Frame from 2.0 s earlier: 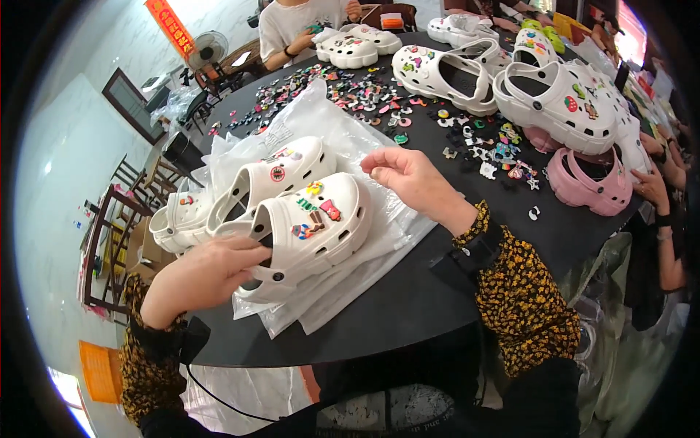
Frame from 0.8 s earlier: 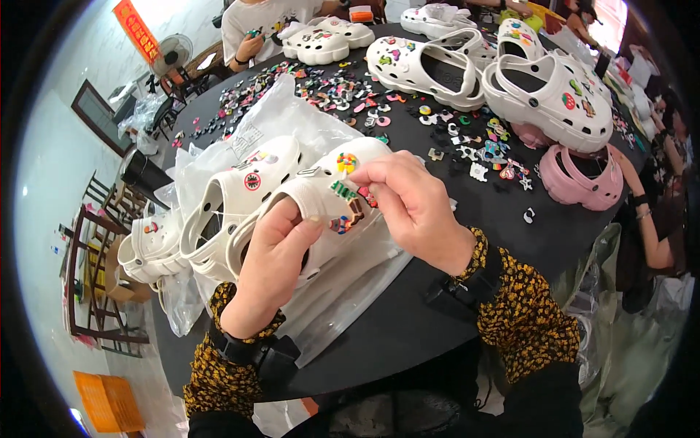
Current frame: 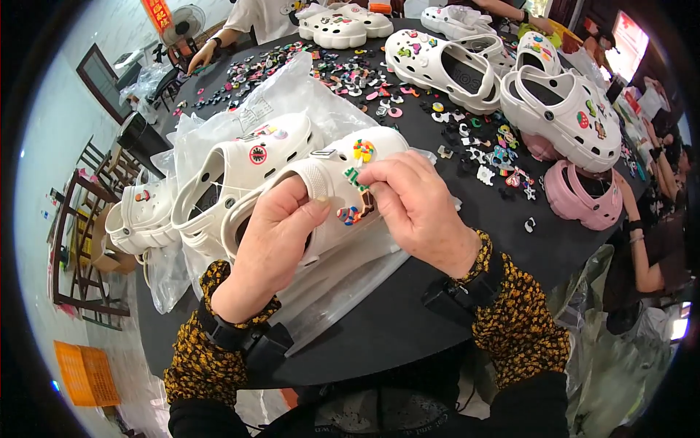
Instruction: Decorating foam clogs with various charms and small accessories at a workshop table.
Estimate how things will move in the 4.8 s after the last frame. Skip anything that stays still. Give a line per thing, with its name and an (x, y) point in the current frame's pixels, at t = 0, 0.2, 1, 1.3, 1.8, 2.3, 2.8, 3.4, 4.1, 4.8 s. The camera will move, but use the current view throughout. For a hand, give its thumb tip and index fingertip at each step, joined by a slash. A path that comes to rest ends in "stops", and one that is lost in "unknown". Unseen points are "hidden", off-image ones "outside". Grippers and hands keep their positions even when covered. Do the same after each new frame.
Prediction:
white foam clog with colorful charms: (319, 195) (319, 193) (319, 196) (323, 201) (329, 203) (336, 203) (338, 207) (335, 207) (340, 210) (350, 219)
brown and cream charm: (367, 203) (365, 202) hidden hidden hidden hidden hidden hidden hidden (450, 175)
left hand: (324, 202)/(340, 180) (325, 199)/(340, 175) (332, 211)/(351, 186) (334, 211)/(353, 189) (330, 207)/(350, 188) (330, 205)/(346, 187) (342, 205)/(356, 193) (330, 202)/(347, 188) (335, 195)/(354, 177) (352, 215)/(371, 192)
right hand: (378, 190)/(371, 179) (375, 194)/(370, 184) (353, 206)/(372, 200) (347, 212)/(375, 211) (344, 210)/(377, 218) (349, 209)/(384, 222) (347, 215)/(386, 225) (351, 219)/(387, 235) (406, 152)/(422, 173) (451, 114)/(460, 141)

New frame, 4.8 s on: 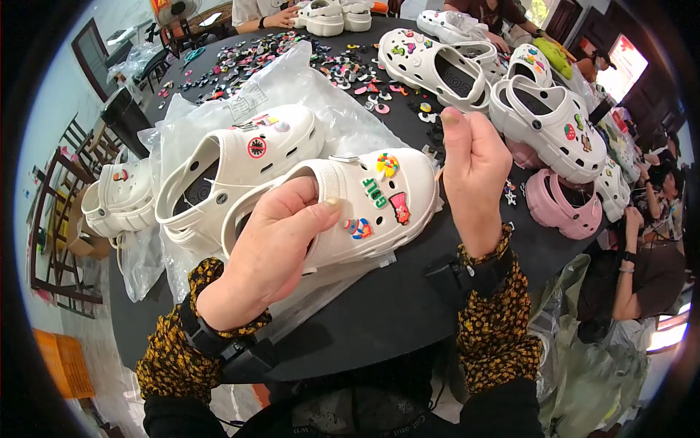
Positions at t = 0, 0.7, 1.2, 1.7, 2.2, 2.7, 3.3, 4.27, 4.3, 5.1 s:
white foam clog with colorful charms: (332, 211) (328, 222) (328, 223) (331, 209) (339, 219) (338, 226) (339, 228) (342, 224) (341, 224) (348, 231)
left hand: (336, 207)/(356, 185) (344, 215)/(360, 209) (341, 222)/(354, 214) (335, 208)/(353, 188) (343, 222)/(359, 193) (351, 232)/(367, 204) (352, 234)/(368, 205) (362, 240)/(373, 215) (363, 242)/(373, 219) (355, 246)/(370, 242)
right hand: (443, 113)/(448, 142) (344, 186)/(376, 195) (347, 192)/(376, 203) (341, 212)/(373, 220) (417, 124)/(425, 134) (362, 167)/(391, 169) (358, 169)/(394, 181) (416, 121)/(413, 122) (397, 129)/(392, 127) (318, 170)/(340, 171)

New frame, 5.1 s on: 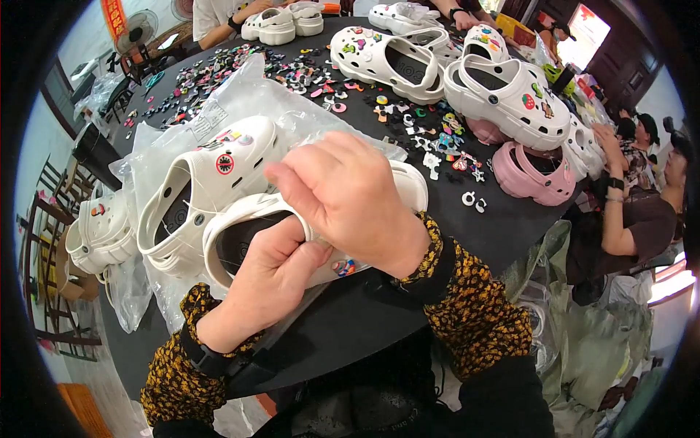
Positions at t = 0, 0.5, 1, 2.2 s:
left hand: (323, 244)/(337, 238) (330, 244)/(341, 236) (301, 227)/(315, 249) (306, 235)/(307, 240)
right hand: (274, 175)/(296, 173) (276, 195)/(297, 189) (285, 193)/(300, 184) (290, 179)/(312, 178)

